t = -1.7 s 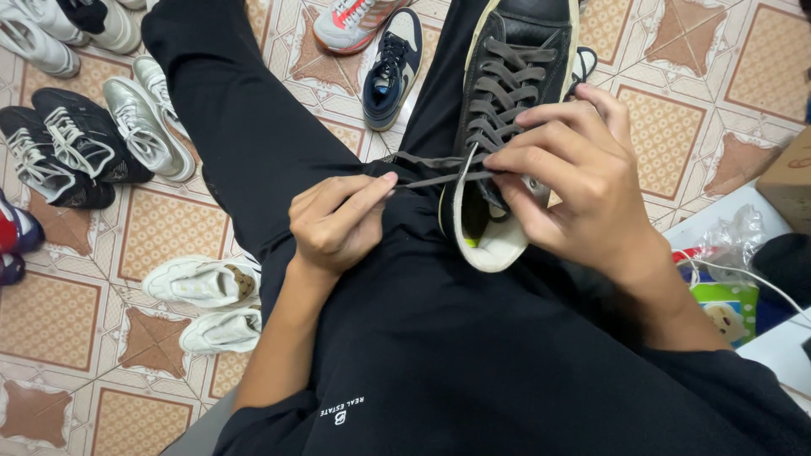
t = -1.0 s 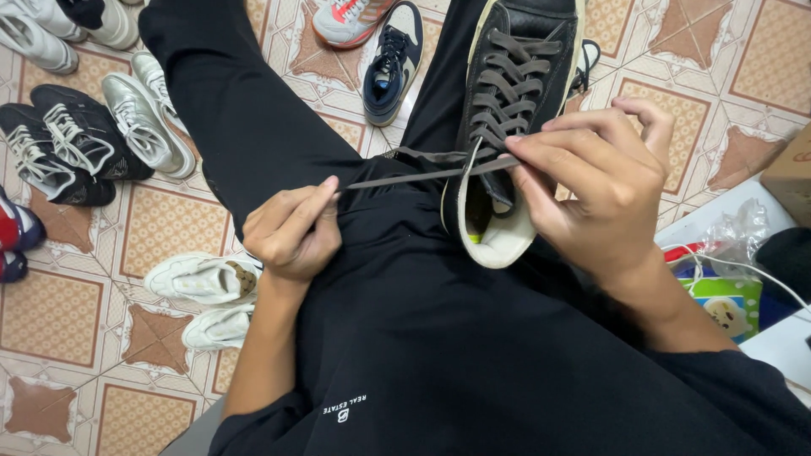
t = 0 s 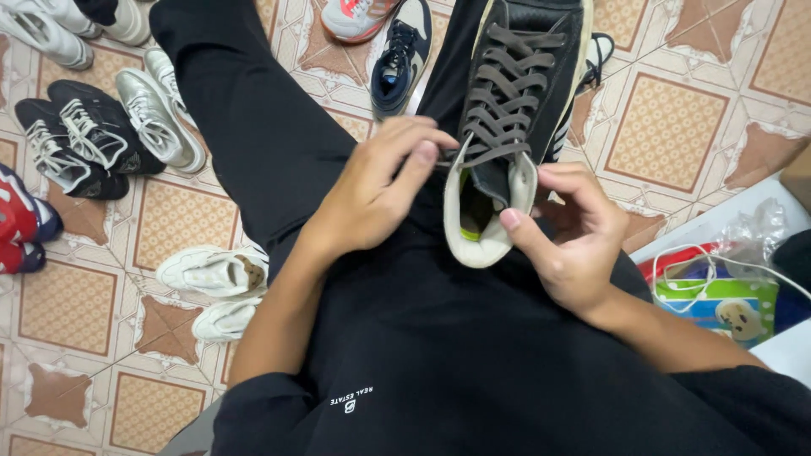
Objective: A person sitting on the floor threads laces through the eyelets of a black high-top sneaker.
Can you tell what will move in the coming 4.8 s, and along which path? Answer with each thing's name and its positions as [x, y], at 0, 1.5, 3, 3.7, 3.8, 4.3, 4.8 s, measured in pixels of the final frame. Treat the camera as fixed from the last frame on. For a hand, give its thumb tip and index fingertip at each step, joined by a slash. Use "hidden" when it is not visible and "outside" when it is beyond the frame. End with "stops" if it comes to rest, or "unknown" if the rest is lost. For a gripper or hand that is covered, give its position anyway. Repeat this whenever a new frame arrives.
black high-top sneaker: [513, 106] [502, 120] [501, 116] [500, 115] [500, 115] [494, 116] [489, 116]
dark grey flat shoelace: [501, 104] [550, 119] [494, 116] [493, 115] [493, 115] [485, 117] [479, 116]
left hand: [428, 149]/[444, 149] [183, 14]/[265, 125] [484, 187]/[493, 157] [494, 190]/[503, 152] [493, 190]/[503, 152] [474, 183]/[505, 133] [469, 198]/[494, 184]
right hand: [511, 216]/[534, 178] [515, 225]/[524, 198] [508, 224]/[518, 193] [508, 223]/[519, 188] [514, 221]/[518, 185] [567, 159]/[572, 157] [604, 151]/[603, 146]

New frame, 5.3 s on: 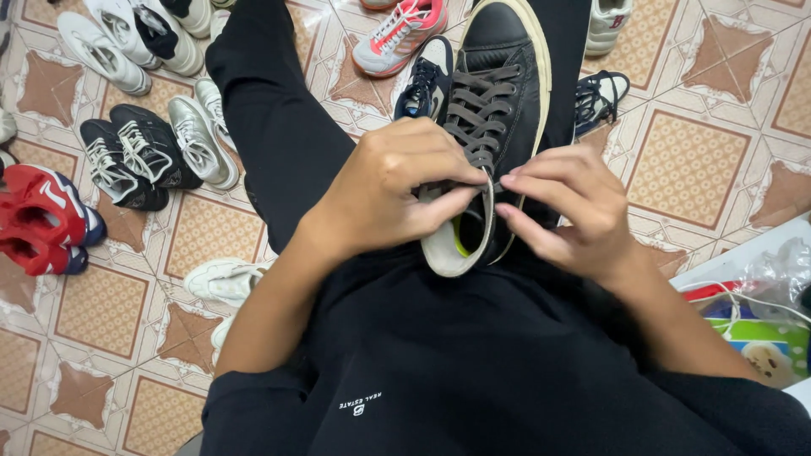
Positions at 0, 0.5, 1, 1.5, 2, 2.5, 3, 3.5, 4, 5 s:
black high-top sneaker: [488, 128] [491, 129] [495, 129] [495, 130] [497, 130] [490, 120] [495, 123] [495, 124] [511, 121] [534, 147]
dark grey flat shoelace: [479, 127] [482, 127] [486, 129] [487, 132] [490, 131] [479, 123] [484, 126] [486, 124] [506, 121] [530, 147]
left hand: [465, 189]/[475, 178] [466, 177]/[481, 164] [457, 167]/[465, 153] [455, 164]/[459, 152] [456, 190]/[439, 167] [421, 186]/[429, 206] [416, 162]/[428, 165] [457, 103]/[469, 80] [484, 96]/[491, 89] [499, 99]/[500, 102]
right hand: [505, 200]/[509, 182] [519, 185]/[520, 179] [544, 182]/[540, 176] [584, 162]/[586, 166] [626, 146]/[621, 150] [568, 171]/[574, 167] [582, 161]/[585, 167] [537, 96]/[531, 79] [560, 95]/[556, 89] [588, 118]/[586, 113]

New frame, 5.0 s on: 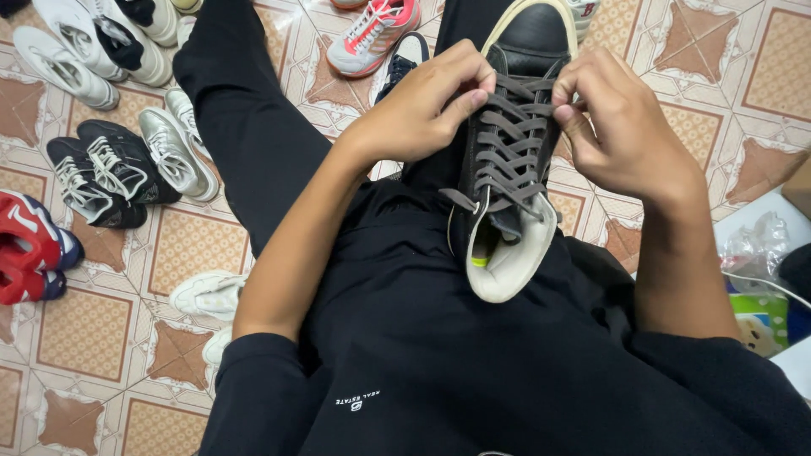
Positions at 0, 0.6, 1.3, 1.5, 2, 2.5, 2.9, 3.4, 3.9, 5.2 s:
left hand: [478, 96]/[479, 99] [491, 113]/[496, 103] [477, 124]/[481, 123] [473, 129]/[478, 126] [475, 132]/[477, 130] [470, 120]/[476, 118] [463, 141]/[458, 136] [469, 145]/[475, 138] [461, 149]/[469, 148] [468, 134]/[462, 154]
right hand: [567, 111]/[564, 106] [561, 115]/[566, 110] [564, 133]/[560, 132] [567, 134]/[569, 136] [555, 137]/[558, 139] [551, 129]/[546, 122] [546, 143]/[551, 136] [537, 148]/[533, 144] [554, 162]/[544, 154] [539, 138]/[546, 155]

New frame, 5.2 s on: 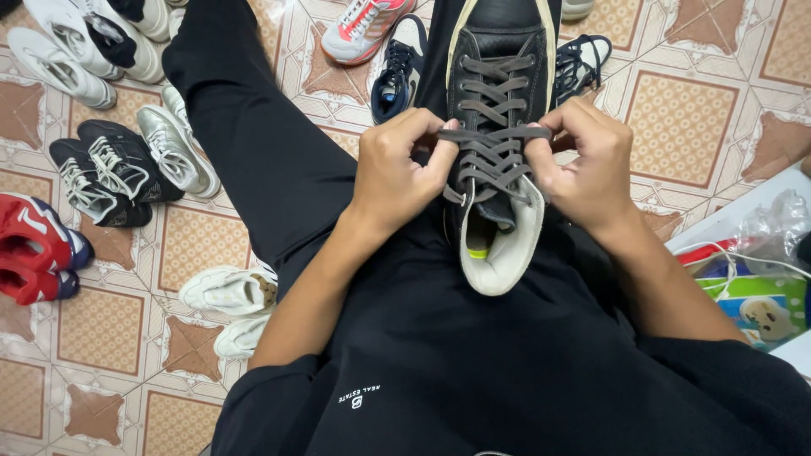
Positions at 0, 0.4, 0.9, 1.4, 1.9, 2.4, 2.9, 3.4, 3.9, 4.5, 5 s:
left hand: [454, 122]/[449, 144] [457, 120]/[451, 140] [459, 138]/[462, 122] [459, 138]/[476, 132] [462, 150]/[461, 151] [458, 157]/[458, 158] [451, 145]/[450, 126] [452, 136]/[449, 153] [449, 139]/[450, 156] [452, 145]/[446, 158] [456, 156]/[465, 148]
right hand: [531, 122]/[540, 140] [535, 118]/[544, 126] [514, 137]/[512, 129] [522, 139]/[525, 143] [520, 146]/[525, 148] [532, 150]/[531, 154] [526, 153]/[538, 125] [519, 138]/[523, 159] [526, 145]/[532, 165] [527, 143]/[534, 167] [515, 159]/[513, 154]

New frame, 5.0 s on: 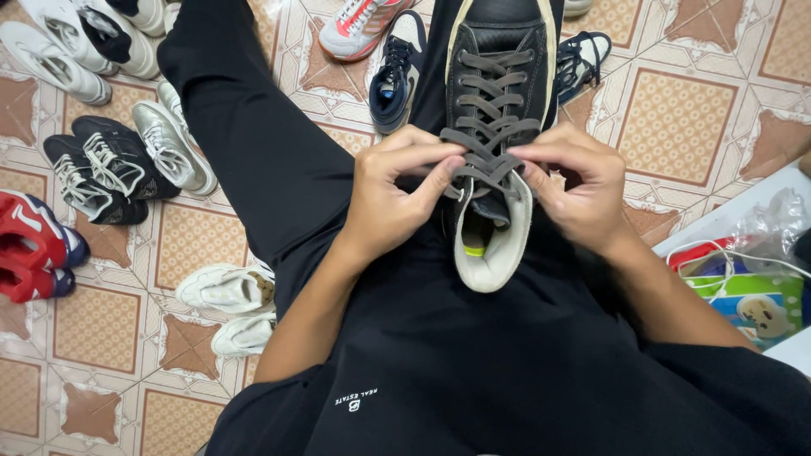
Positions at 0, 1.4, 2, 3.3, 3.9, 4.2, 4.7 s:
left hand: [456, 155]/[465, 147] [456, 154]/[450, 159] [438, 150]/[434, 169] [454, 173]/[460, 168] [458, 178]/[464, 171] [458, 179]/[461, 179] [451, 186]/[459, 161]
right hand: [516, 158]/[513, 152] [525, 156]/[521, 169] [540, 164]/[544, 189] [528, 158]/[521, 167] [523, 176]/[525, 175] [544, 171]/[544, 175] [549, 181]/[549, 170]

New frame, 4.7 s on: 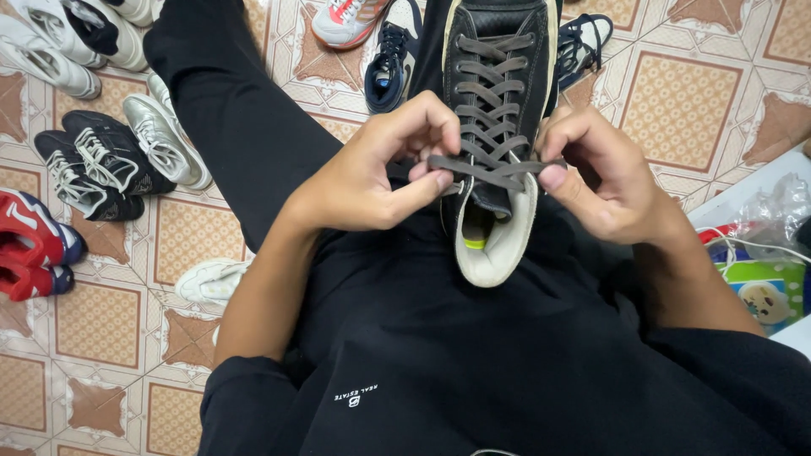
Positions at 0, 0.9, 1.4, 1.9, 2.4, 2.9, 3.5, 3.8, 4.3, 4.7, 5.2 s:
dark grey flat shoelace: [490, 122] [483, 120] [484, 120] [480, 120] [484, 118] [483, 116] [479, 116] [485, 114] [484, 112] [481, 109] [481, 106]
left hand: [443, 179]/[451, 152] [429, 174]/[433, 179] [420, 157]/[419, 174] [442, 162]/[445, 173] [439, 175]/[444, 184] [419, 195]/[419, 202] [406, 161]/[429, 212] [441, 165]/[437, 211] [438, 175]/[442, 190] [395, 190]/[395, 202] [424, 169]/[436, 211]
right hand: [546, 170]/[545, 159] [532, 166]/[530, 175] [549, 148]/[553, 164] [520, 156]/[522, 175] [538, 149]/[523, 169] [563, 171]/[556, 194] [578, 156]/[549, 189] [525, 196]/[526, 203] [515, 197]/[525, 199] [519, 209]/[532, 197] [547, 186]/[533, 191]

